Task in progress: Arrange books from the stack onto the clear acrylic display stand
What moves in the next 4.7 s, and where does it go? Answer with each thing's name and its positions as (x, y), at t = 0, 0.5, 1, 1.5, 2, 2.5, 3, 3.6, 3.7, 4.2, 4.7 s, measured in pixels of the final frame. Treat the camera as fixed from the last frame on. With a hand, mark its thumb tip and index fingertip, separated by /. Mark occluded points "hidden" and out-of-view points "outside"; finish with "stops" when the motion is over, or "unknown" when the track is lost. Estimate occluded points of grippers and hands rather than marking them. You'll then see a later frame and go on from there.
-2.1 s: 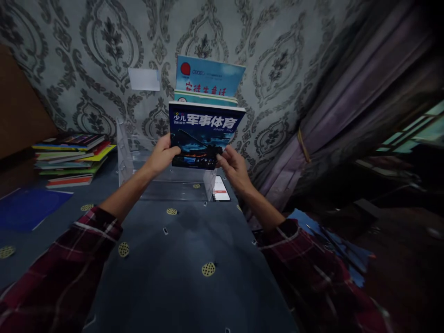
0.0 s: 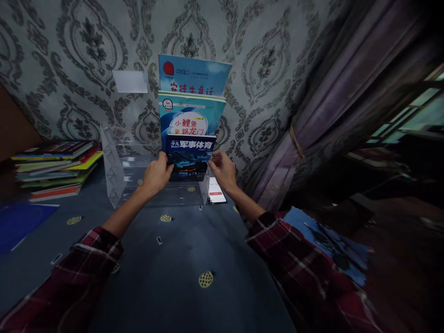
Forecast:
left hand: (171, 165)/(170, 160) (172, 167)/(169, 164) (172, 168)/(166, 164) (172, 171)/(167, 168) (162, 183)/(162, 176) (71, 215)/(68, 210) (43, 217)/(34, 218) (59, 170)/(51, 167) (69, 160)/(60, 153) (83, 157)/(71, 155) (60, 166)/(63, 163)
right hand: (208, 161)/(210, 157) (207, 164)/(209, 161) (207, 166)/(210, 161) (207, 170)/(210, 164) (205, 181)/(210, 176) (190, 224)/(193, 219) (191, 225)/(194, 224) stops

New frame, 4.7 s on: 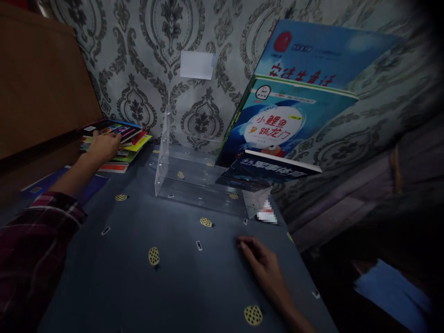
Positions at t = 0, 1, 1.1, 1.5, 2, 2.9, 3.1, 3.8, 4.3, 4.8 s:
pink and black book with purple burst cover: (114, 132) (106, 159) (106, 160) (106, 189) (117, 227) (136, 243) (156, 255) (195, 276) stops
left hand: (117, 144)/(118, 141) (110, 182)/(120, 174) (111, 186)/(120, 178) (103, 210)/(118, 201) (92, 257)/(117, 241) (129, 226)/(134, 209) (150, 235)/(156, 217) (178, 236)/(185, 218) (177, 237)/(186, 222) (179, 238)/(186, 223)
right hand: (240, 242)/(236, 241) (239, 246)/(234, 242) (239, 246)/(233, 242) (239, 246)/(233, 243) (238, 247)/(233, 243) (238, 247)/(231, 244) (238, 247)/(231, 245) (194, 260)/(188, 245) (173, 260)/(176, 231) (201, 256)/(199, 232)

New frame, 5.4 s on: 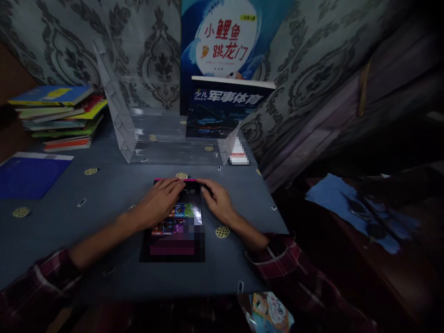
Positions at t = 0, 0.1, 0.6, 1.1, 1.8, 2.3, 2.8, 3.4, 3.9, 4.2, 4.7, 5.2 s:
pink and black book with purple burst cover: (175, 216) (174, 217) (174, 217) (175, 216) (175, 217) (175, 208) (176, 193) stops
left hand: (176, 195)/(185, 186) (179, 196)/(192, 188) (189, 196)/(198, 191) (195, 216)/(201, 204) (198, 269)/(207, 236) (196, 249)/(204, 229) (196, 225)/(204, 212) (187, 211)/(195, 201) (157, 176)/(162, 170) (161, 175)/(166, 168) (179, 174)/(185, 167) (184, 177)/(196, 173)

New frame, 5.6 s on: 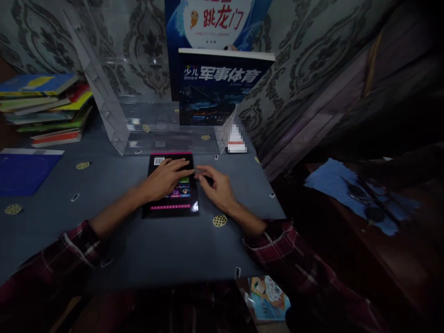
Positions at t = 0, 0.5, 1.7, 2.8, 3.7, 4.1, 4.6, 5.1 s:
left hand: (178, 176)/(194, 172) (188, 200)/(195, 190) (189, 215)/(198, 209) (156, 193)/(161, 164) (151, 183)/(161, 167) (144, 183)/(159, 173) (144, 181)/(170, 187) (150, 193)/(168, 187)
right hand: (199, 177)/(193, 168) (200, 177)/(193, 167) (194, 194)/(185, 183) (190, 217)/(183, 180) (190, 219)/(182, 188) (191, 217)/(182, 188) (191, 216)/(182, 188) (190, 222)/(181, 189)

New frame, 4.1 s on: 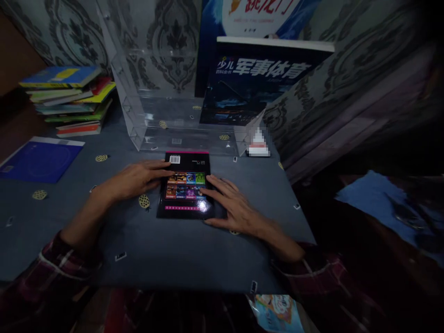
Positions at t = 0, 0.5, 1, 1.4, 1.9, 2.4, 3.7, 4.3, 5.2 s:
pink and black book with purple burst cover: (187, 184) (186, 185) (191, 189) (204, 190) (196, 180) (197, 207) (194, 197) stops
left hand: (159, 180)/(174, 172) (159, 178)/(185, 187) (165, 193)/(183, 187) (182, 179)/(179, 174) (161, 158)/(155, 161) (164, 218)/(159, 215) (176, 171)/(182, 167) (190, 172)/(203, 167) (204, 179)/(219, 176)
right hand: (204, 220)/(197, 189) (204, 219)/(197, 189) (203, 226)/(196, 191) (209, 206)/(202, 209) (231, 185)/(224, 184) (220, 175)/(220, 176) (217, 171)/(208, 167) (221, 167)/(212, 161) (221, 167)/(212, 160)

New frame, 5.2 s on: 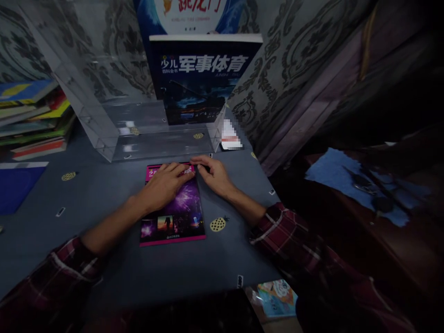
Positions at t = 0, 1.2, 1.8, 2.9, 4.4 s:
left hand: (182, 181)/(196, 175) (175, 236)/(205, 232) (163, 250)/(189, 239) (135, 251)/(158, 242) (153, 178)/(154, 174)
right hand: (197, 166)/(187, 161) (197, 167)/(187, 162) (190, 172)/(183, 168) (154, 245)/(146, 222) (191, 187)/(186, 172)

